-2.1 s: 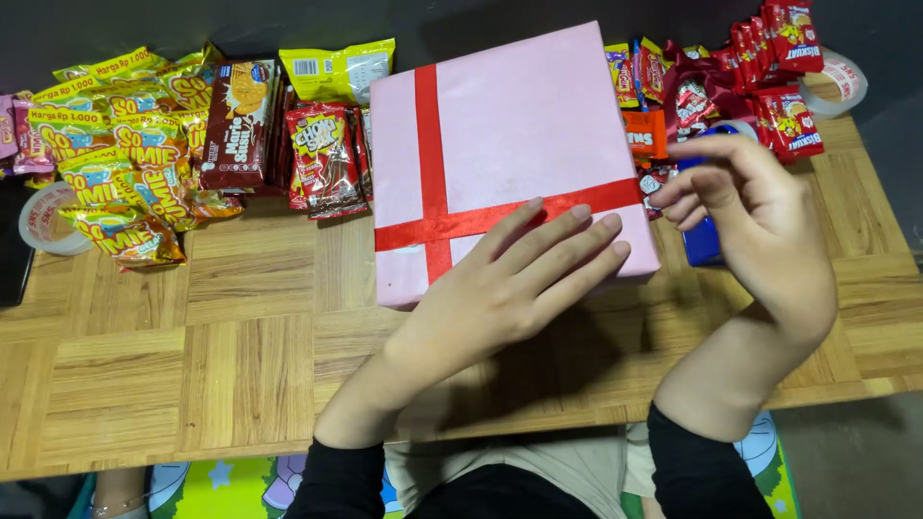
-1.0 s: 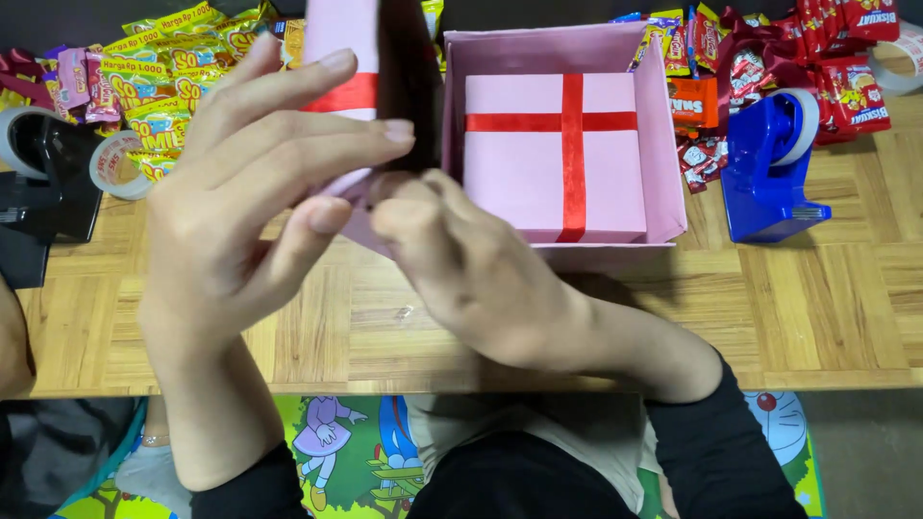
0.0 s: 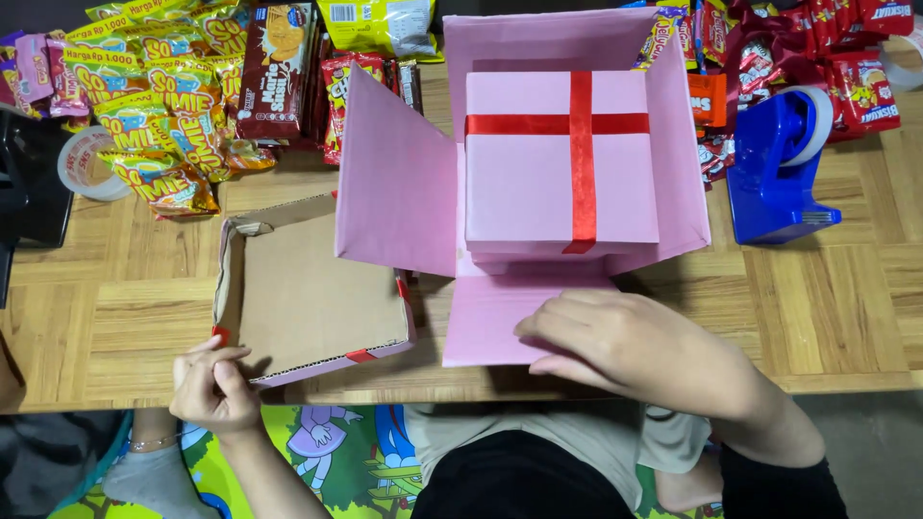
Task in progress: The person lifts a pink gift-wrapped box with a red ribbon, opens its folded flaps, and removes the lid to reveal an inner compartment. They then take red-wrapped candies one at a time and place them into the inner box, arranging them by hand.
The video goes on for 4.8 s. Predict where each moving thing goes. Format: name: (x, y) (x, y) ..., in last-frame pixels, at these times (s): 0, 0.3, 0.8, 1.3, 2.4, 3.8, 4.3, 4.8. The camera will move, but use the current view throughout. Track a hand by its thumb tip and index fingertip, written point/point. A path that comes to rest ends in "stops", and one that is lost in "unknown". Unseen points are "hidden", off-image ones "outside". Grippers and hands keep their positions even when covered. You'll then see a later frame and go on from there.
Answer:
large pink lid with red ribbon: (313, 293) (301, 281) (281, 276) stops
medium pink lid with red ribbon: (560, 157) (560, 157) (560, 157) (553, 154) (529, 180) (530, 175) stops
large pink fold-out box: (545, 195) (541, 199) (516, 201) stops
left hand: (225, 362)/(244, 350) (236, 344)/(242, 338) (361, 257)/(364, 238) (473, 181)/(448, 137) (443, 210)/(432, 152) (372, 175)/(365, 137) (470, 107)/(464, 69) (476, 160)/(447, 100)
right hand: (536, 367)/(532, 332) (527, 412)/(525, 386) (640, 198)/(649, 151) (667, 180)/(650, 156) (624, 197)/(604, 186) (659, 68)/(665, 33) (603, 114)/(601, 106) (600, 128)/(612, 82)

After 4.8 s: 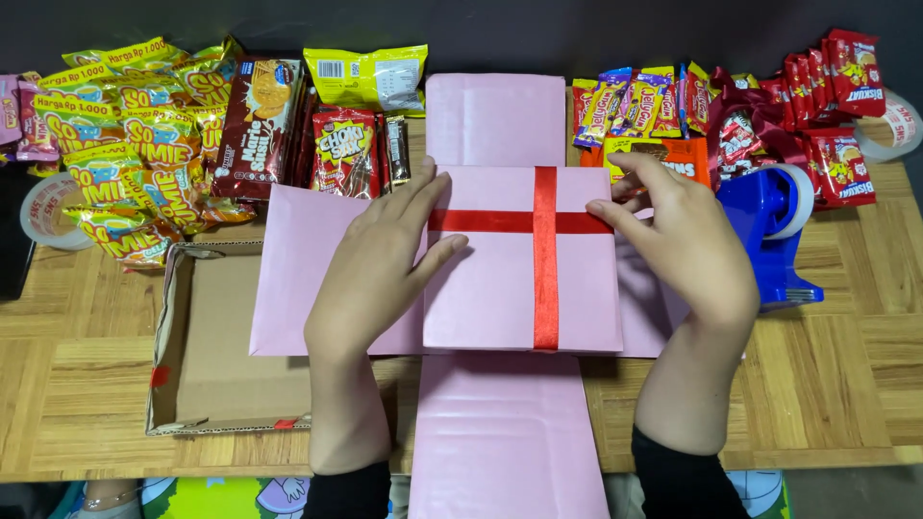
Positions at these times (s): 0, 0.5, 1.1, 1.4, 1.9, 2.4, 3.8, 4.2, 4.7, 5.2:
medium pink lid with red ribbon: (522, 258) (517, 255) (522, 252) (522, 249) (528, 260) (530, 249) (399, 184) (329, 204) (345, 279) (240, 321)
left hand: (468, 244)/(438, 176) (454, 240)/(397, 183) (448, 222)/(398, 184) (446, 229)/(390, 173) (551, 349)/(561, 303) (619, 340)/(659, 311) (442, 269)/(373, 238) (291, 296)/(171, 283) (364, 376)/(365, 368) (248, 419)/(258, 405)
right hand: (599, 211)/(612, 161) (583, 223)/(602, 146) (594, 212)/(612, 143) (605, 201)/(609, 157) (628, 268)/(633, 242) (664, 243)/(668, 218) (452, 346)/(439, 317) (403, 356)/(398, 342) (381, 362)/(389, 377) (385, 436)/(381, 434)

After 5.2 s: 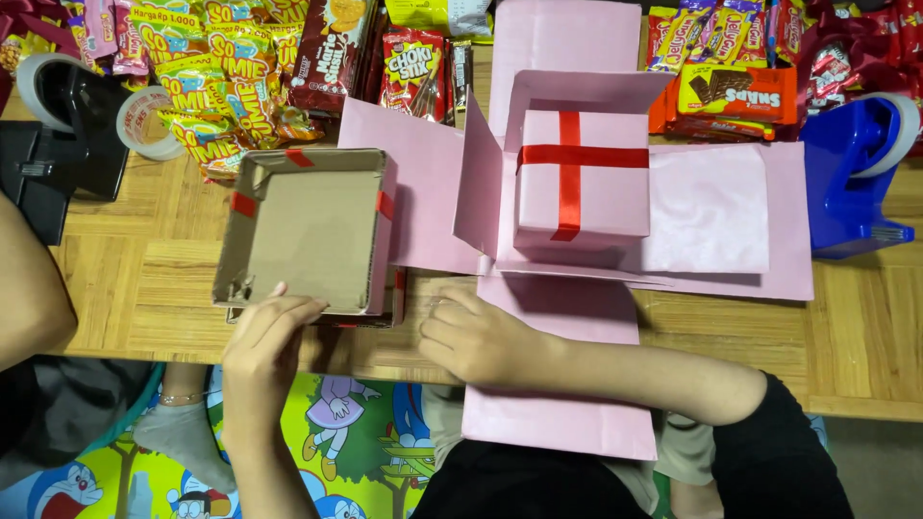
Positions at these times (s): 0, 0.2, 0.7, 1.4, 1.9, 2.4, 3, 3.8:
medium pink lid with red ribbon: (306, 231) (273, 242) (231, 267) (315, 244) stops
left hand: (311, 317)/(321, 305) (285, 324)/(293, 311) (250, 347)/(256, 341) (336, 305)/(342, 301) (416, 271)/(421, 242) (510, 343)/(506, 346) (511, 308)/(516, 318) (510, 135)/(507, 97)
right hand: (434, 347)/(430, 345) (448, 320)/(437, 304) (471, 309)/(447, 307) (461, 317)/(445, 317) (473, 307)/(463, 291) (624, 345)/(608, 329) (610, 130)/(641, 72) (661, 114)/(663, 65)

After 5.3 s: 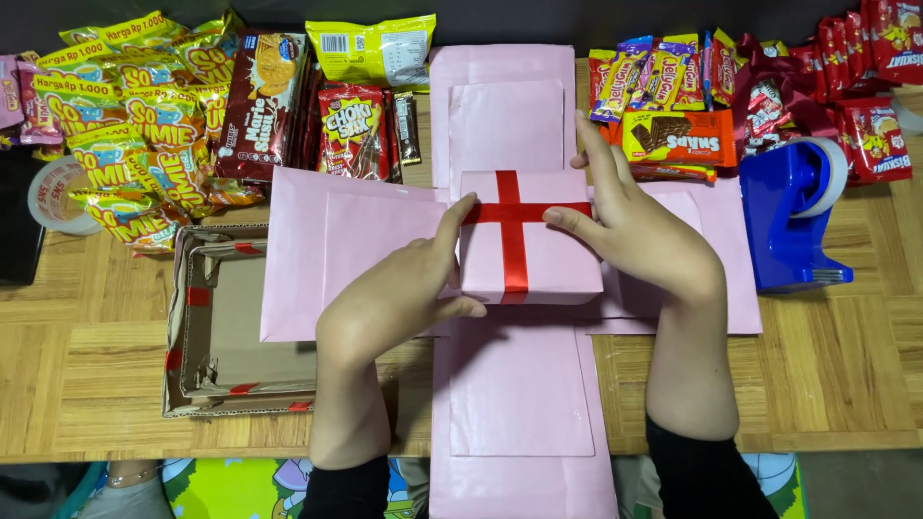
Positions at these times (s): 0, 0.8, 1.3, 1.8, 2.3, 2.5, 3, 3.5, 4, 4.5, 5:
small pink lid with red ribbon: (528, 234) (525, 231) (525, 229) (526, 221) (518, 196) (515, 182) (506, 163) (441, 111) (359, 199) (261, 257) (188, 315)
left hand: (475, 321)/(466, 198) (466, 315)/(470, 200) (465, 302)/(459, 244) (453, 285)/(450, 270) (455, 260)/(454, 237) (468, 239)/(460, 231) (471, 198)/(476, 167) (378, 155)/(369, 144) (294, 222)/(283, 224) (194, 302)/(179, 305) (137, 367)/(124, 372)
right hand: (547, 216)/(576, 113) (538, 299)/(533, 224) (534, 309)/(516, 220) (539, 271)/(536, 242) (542, 228)/(544, 182) (540, 196)/(541, 159) (529, 180)/(524, 152) (539, 171)/(548, 117) (510, 214)/(506, 183) (396, 384)/(375, 356) (390, 327)/(405, 323)

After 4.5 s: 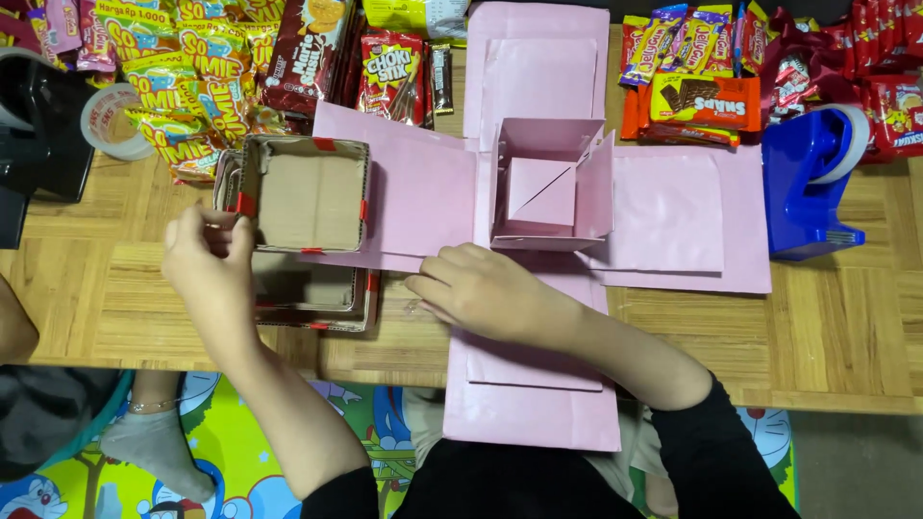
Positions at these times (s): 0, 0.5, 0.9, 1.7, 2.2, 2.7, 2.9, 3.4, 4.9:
small pink lid with red ribbon: (306, 195) (232, 249) (271, 257) (285, 255) stops
tiny pink paper lid: (541, 192) (541, 192) (541, 192) (541, 192) (541, 192) (541, 192) (541, 192) (544, 195) (558, 122)
small pink fold-out box: (549, 185) (549, 185) (549, 185) (558, 205) (549, 208) (544, 205) stops
left hand: (245, 228)/(232, 228) (185, 291)/(174, 293) (213, 287)/(204, 289) (475, 165)/(481, 156) (456, 188)/(450, 197) (528, 123)/(527, 157) (531, 104)/(542, 127) (515, 117)/(516, 124) (539, 153)/(530, 66)
right hand: (428, 309)/(411, 280) (419, 273)/(433, 270) (423, 277)/(435, 273) (533, 258)/(537, 267) (545, 268)/(545, 274) (625, 185)/(630, 214) (618, 187)/(620, 215) (581, 227)/(586, 174) (596, 159)/(599, 114)

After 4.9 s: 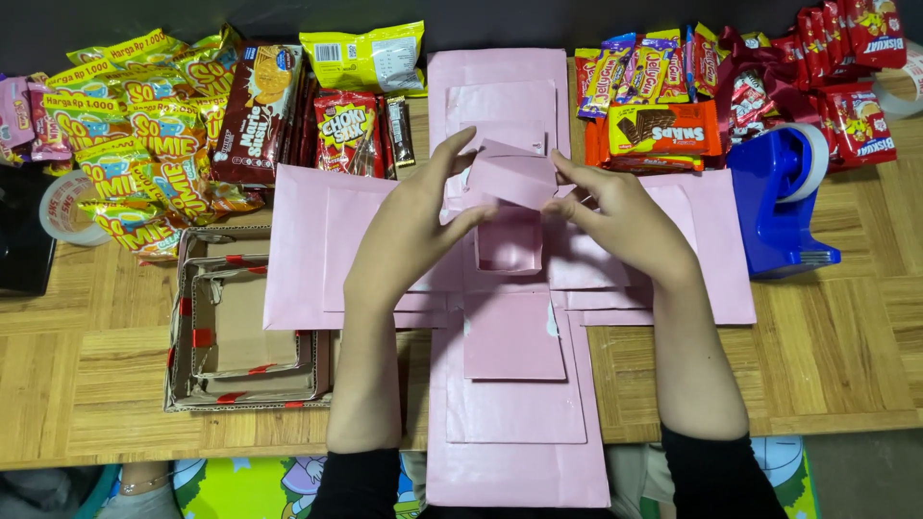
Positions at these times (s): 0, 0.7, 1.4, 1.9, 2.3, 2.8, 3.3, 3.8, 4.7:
tiny pink paper lid: (511, 173) (488, 215) (413, 255) (271, 285) (240, 326) stops
left hand: (492, 210)/(472, 125) (451, 196)/(452, 175) (371, 234)/(374, 217) (225, 295)/(224, 289) (196, 313)/(174, 293) (483, 184)/(489, 166) (493, 156)/(520, 165) (488, 157)/(515, 168) (488, 158)/(512, 172)
right hand: (555, 204)/(555, 155) (532, 211)/(553, 245) (433, 320)/(437, 313) (417, 344)/(431, 335) (413, 347)/(431, 334) (463, 273)/(495, 279) (545, 146)/(532, 165) (537, 152)/(525, 176) (539, 152)/(527, 175)

